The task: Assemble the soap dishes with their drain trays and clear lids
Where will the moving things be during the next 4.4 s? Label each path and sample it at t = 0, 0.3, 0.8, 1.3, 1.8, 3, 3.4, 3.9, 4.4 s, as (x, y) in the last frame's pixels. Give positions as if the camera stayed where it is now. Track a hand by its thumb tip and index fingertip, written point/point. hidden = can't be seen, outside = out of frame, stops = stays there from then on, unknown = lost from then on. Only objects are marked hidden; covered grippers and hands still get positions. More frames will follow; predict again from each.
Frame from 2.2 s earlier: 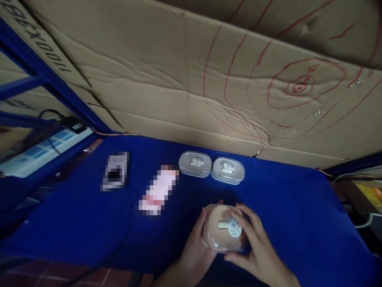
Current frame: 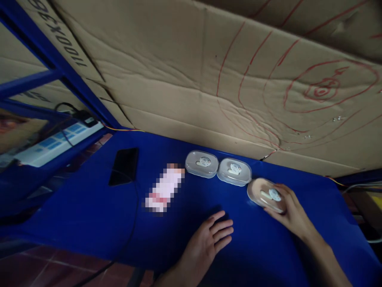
clear lid with sticker: (267, 194) (273, 185) stops
peach drain tray: (266, 196) (273, 188) stops
cream soap dish base: (266, 198) (266, 194) (268, 187) stops
clear lid with sticker: (202, 162) (202, 162) (190, 197) (202, 163) stops
gray drain tray: (202, 164) (202, 164) (192, 197) (189, 209) (188, 217) (201, 190) stops
cream soap dish base: (201, 165) (201, 165) (193, 197) (191, 207) (195, 213) (191, 223) (184, 223) stops
clear lid with sticker: (235, 170) (235, 170) (235, 170) (235, 170) (235, 170) (233, 172) (230, 225) (235, 172) (242, 166)
gray drain tray: (234, 172) (234, 172) (234, 172) (234, 172) (234, 172) (232, 174) (228, 223) (220, 227) (229, 234)
cream soap dish base: (233, 173) (233, 173) (233, 173) (233, 173) (233, 173) (233, 175) (226, 218) (219, 223) (214, 242)
left hand: (212, 217)/(226, 212) (195, 219)/(208, 215) (170, 200)/(189, 190) (168, 208)/(180, 195) (174, 219)/(186, 206) (163, 255)/(168, 243) (205, 206)/(218, 197) (198, 212)/(206, 204) (206, 212)/(222, 209)
right hand: (268, 210)/(274, 187) (232, 190)/(237, 160) (198, 215)/(192, 172) (200, 176)/(200, 151) (189, 247)/(184, 204) (229, 187)/(229, 164) (238, 242)/(233, 182) (233, 193)/(235, 160) (239, 260)/(236, 204)

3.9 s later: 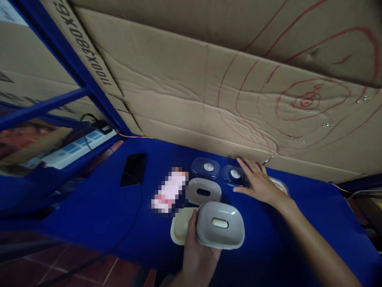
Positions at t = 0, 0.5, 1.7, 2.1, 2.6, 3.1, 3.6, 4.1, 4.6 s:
clear lid with sticker: (280, 187) (280, 187) (280, 187) (277, 201) (265, 178) stops
peach drain tray: (281, 188) (281, 188) (281, 188) (275, 202) (249, 239) (270, 239) (272, 205) stops
cream soap dish base: (268, 191) (268, 191) (268, 191) (273, 204) (247, 237) (243, 239) (255, 248) (277, 246) (268, 241)
cream soap dish base: (182, 226) (182, 226) (182, 226) (182, 226) (182, 226) (182, 226) (182, 226) (182, 226) (175, 247)
gray drain tray: (220, 226) (229, 232) (237, 189) stops
cream soap dish base: (220, 223) (214, 239) (229, 230) stops
left hand: (200, 212)/(207, 205) (207, 212)/(222, 209) (220, 264)/(238, 267) (228, 223)/(242, 217) (222, 219)/(235, 212) (232, 217)/(250, 218) (229, 225)/(245, 220) (199, 257)/(215, 254) (144, 250)/(171, 240)
right hand: (233, 195)/(235, 164) (239, 260)/(235, 204) (253, 227)/(246, 208) (270, 220)/(272, 187) (262, 186)/(265, 167) (268, 272)/(269, 215) (269, 253)/(269, 206) (272, 267)/(267, 235) (182, 279)/(180, 264)

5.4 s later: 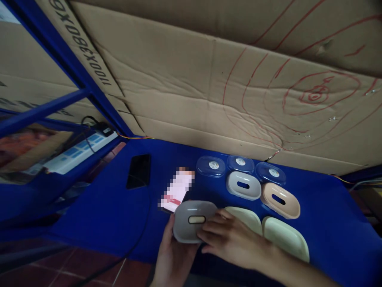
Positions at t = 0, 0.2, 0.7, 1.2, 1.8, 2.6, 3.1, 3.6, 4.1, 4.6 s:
clear lid with sticker: (211, 166) (209, 165) (210, 212) (213, 214) (212, 215) (206, 163) (208, 163) stops
gray drain tray: (196, 222) (200, 227) (208, 214) (212, 215) (211, 215) (206, 165) (208, 165) stops
cream soap dish base: (196, 220) (200, 225) (208, 212) (212, 213) (211, 214) (206, 166) (207, 165) stops
gray drain tray: (244, 185) (244, 185) (244, 185) (244, 185) (244, 185) (244, 185) (244, 185) (243, 182) (254, 183) (234, 199)
cream soap dish base: (245, 220) (245, 220) (245, 220) (245, 220) (245, 220) (245, 220) (239, 223) (222, 222) (215, 224) (226, 219)
left hand: (179, 217)/(190, 208) (182, 222)/(192, 212) (189, 207)/(204, 200) (193, 203)/(207, 198) (191, 201)/(204, 194) (199, 207)/(210, 197) (195, 216)/(201, 207) (203, 216)/(212, 203) (197, 221)/(202, 204) (210, 208)/(223, 203)
right hand: (203, 238)/(198, 227) (207, 177)/(204, 163) (218, 236)/(206, 204) (215, 240)/(208, 208) (213, 244)/(207, 209) (207, 168)/(205, 158) (236, 242)/(229, 231) (246, 194)/(241, 183) (214, 174)/(210, 160) (241, 216)/(229, 205)

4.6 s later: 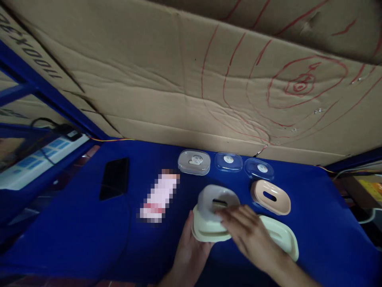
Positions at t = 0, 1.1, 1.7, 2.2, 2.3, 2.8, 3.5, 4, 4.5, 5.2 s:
peach drain tray: (271, 197) (271, 197) (271, 197) (271, 197) (271, 197) (271, 197) (271, 197) (271, 197) (272, 197) (229, 226)
cream soap dish base: (279, 237) (279, 237) (279, 237) (279, 237) (279, 237) (279, 237) (279, 237) (271, 235) (237, 244) (229, 225)
clear lid with sticker: (229, 161) (229, 161) (229, 161) (227, 174) (226, 176) (211, 223) (221, 178) (229, 174) stops
gray drain tray: (218, 204) (209, 242) (217, 235) (201, 219) (200, 218) (208, 223) (220, 179) (229, 177) stops
cream soap dish base: (210, 226) (197, 231) (213, 232) (198, 218) (197, 216) (206, 222) (221, 181) (228, 178) stops
left hand: (195, 213)/(208, 207) (200, 240)/(206, 218) (196, 228)/(206, 219) (183, 215)/(189, 205) (183, 214)/(190, 204) (189, 216)/(207, 209) (196, 217)/(207, 203) (199, 223)/(212, 211) (210, 233)/(235, 232) (207, 214)/(226, 213)
right hand: (227, 222)/(215, 210) (211, 244)/(205, 218) (216, 218)/(207, 198) (226, 185)/(225, 166) (225, 191)/(226, 168) (214, 247)/(207, 211) (223, 190)/(218, 167) (271, 255)/(264, 224) (262, 213)/(264, 192) (236, 246)/(225, 227)

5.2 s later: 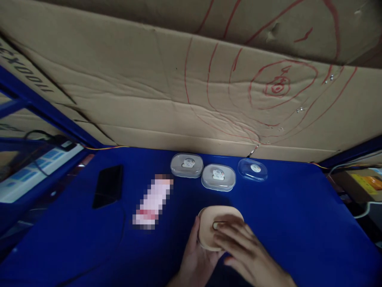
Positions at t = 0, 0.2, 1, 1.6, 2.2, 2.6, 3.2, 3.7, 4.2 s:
clear lid with sticker: (252, 169) (250, 170) (224, 226) (259, 176) (263, 177) stops
peach drain tray: (220, 227) (218, 229) (220, 226) (258, 178) (263, 179) stops
cream soap dish base: (218, 226) (217, 227) (221, 223) (259, 179) stops
clear lid with sticker: (186, 164) (186, 164) (186, 164) (186, 164) (182, 165) (185, 180) (196, 172) stops
gray drain tray: (186, 166) (186, 166) (186, 166) (186, 166) (181, 167) (171, 214) (173, 225) (191, 201) (192, 198)
cream soap dish base: (186, 167) (186, 167) (186, 167) (186, 167) (183, 168) (171, 211) (175, 224) (175, 250) (178, 248)
left hand: (201, 216)/(219, 215) (197, 219)/(206, 212) (202, 219)/(219, 210) (197, 225)/(209, 210) (157, 215)/(176, 200) (143, 221)/(155, 200) (169, 234)/(172, 215) (150, 245)/(163, 227) (168, 250)/(174, 238)
right hand: (229, 247)/(217, 229) (249, 181)/(249, 164) (223, 251)/(221, 213) (248, 191)/(252, 163) (187, 183)/(182, 154) (182, 201)/(183, 172) (182, 227)/(178, 189) (193, 222)/(190, 192) (198, 261)/(183, 238)

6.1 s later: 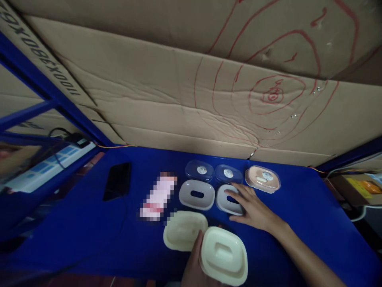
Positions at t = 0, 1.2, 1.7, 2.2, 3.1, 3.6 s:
clear lid with sticker: (263, 178) (255, 204) (258, 178) (262, 180) stops
peach drain tray: (263, 180) (251, 206) (234, 230) (244, 248) (268, 205) (268, 205)
cream soap dish base: (261, 181) (251, 206) (233, 227) (246, 245) (257, 259) (272, 245)
cream soap dish base: (224, 255) (236, 228) stops
left hand: (204, 234)/(221, 230) (219, 215)/(241, 210) (211, 215)/(234, 212) (223, 221)/(250, 225) (231, 235)/(253, 236) (229, 265)/(246, 269)
right hand: (232, 217)/(227, 192) (259, 226)/(255, 183) (255, 194)/(257, 167) (249, 286)/(241, 228) (263, 275)/(256, 236) (272, 264)/(264, 236)

